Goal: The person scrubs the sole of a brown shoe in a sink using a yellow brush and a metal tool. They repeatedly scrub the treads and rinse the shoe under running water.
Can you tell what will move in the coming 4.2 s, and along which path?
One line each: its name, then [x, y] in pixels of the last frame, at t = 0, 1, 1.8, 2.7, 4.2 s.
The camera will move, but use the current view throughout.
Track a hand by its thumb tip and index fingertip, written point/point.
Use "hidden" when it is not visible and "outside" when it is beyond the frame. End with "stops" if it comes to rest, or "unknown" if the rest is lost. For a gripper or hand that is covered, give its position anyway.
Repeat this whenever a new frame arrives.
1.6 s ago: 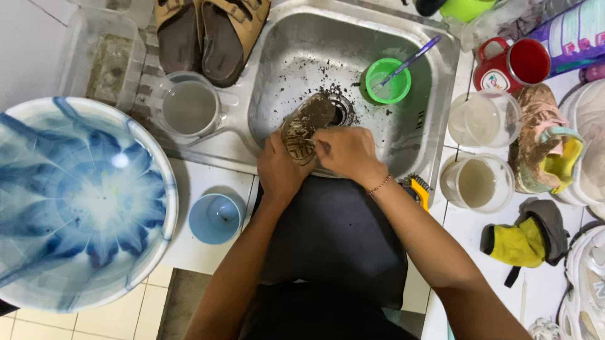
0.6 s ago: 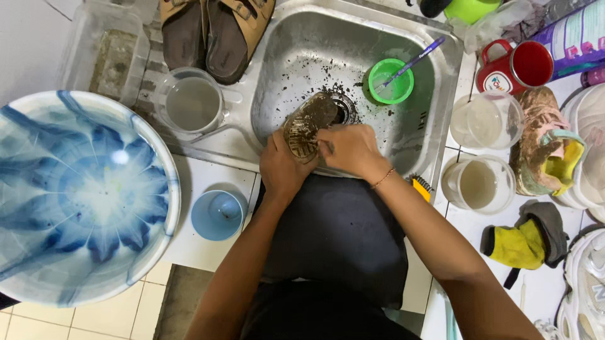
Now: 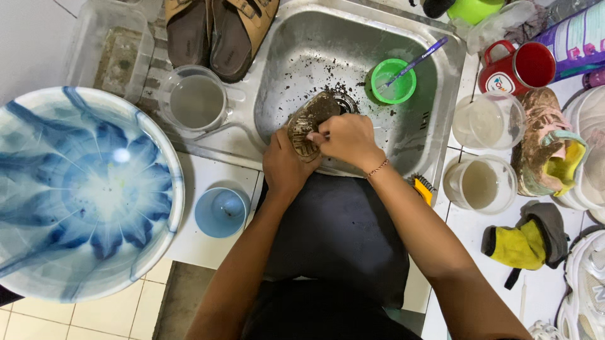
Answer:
right hand: [313, 135]/[333, 147] [305, 136]/[327, 150] [309, 136]/[331, 145] [312, 139]/[323, 150] [313, 154]/[326, 169]

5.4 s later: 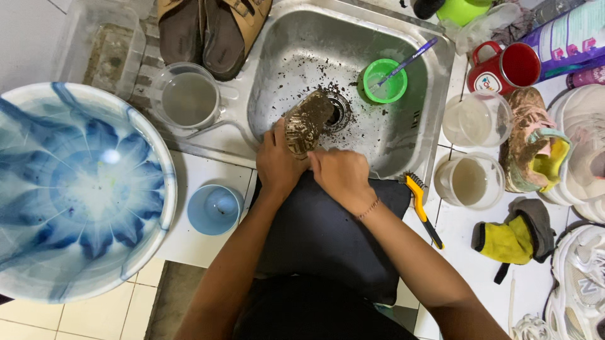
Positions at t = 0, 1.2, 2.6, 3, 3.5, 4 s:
right hand: [310, 155]/[324, 168] [315, 139]/[322, 147] [319, 162]/[324, 167] [319, 156]/[323, 161] [317, 152]/[314, 163] [313, 150]/[319, 159]

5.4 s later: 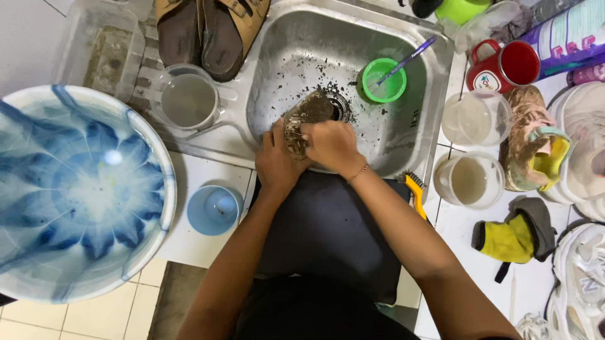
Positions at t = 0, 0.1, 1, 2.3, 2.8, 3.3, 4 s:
muddy brown shoe: [305, 122] [306, 123] [306, 124] [278, 103] [285, 102] [289, 108] [303, 94]
thin metal pick: [304, 135] [306, 135] [311, 133] hidden hidden [389, 130] hidden
left hand: [315, 151]/[280, 121] [311, 154]/[281, 122] [311, 152]/[280, 121] [291, 111]/[300, 83] [305, 104]/[309, 85] [290, 103]/[291, 88] [300, 131]/[286, 75]
right hand: [307, 140]/[322, 148] [310, 135]/[324, 147] [321, 135]/[330, 146] [388, 105]/[381, 116] [393, 113]/[384, 119] [397, 125]/[389, 129] [343, 205]/[341, 204]

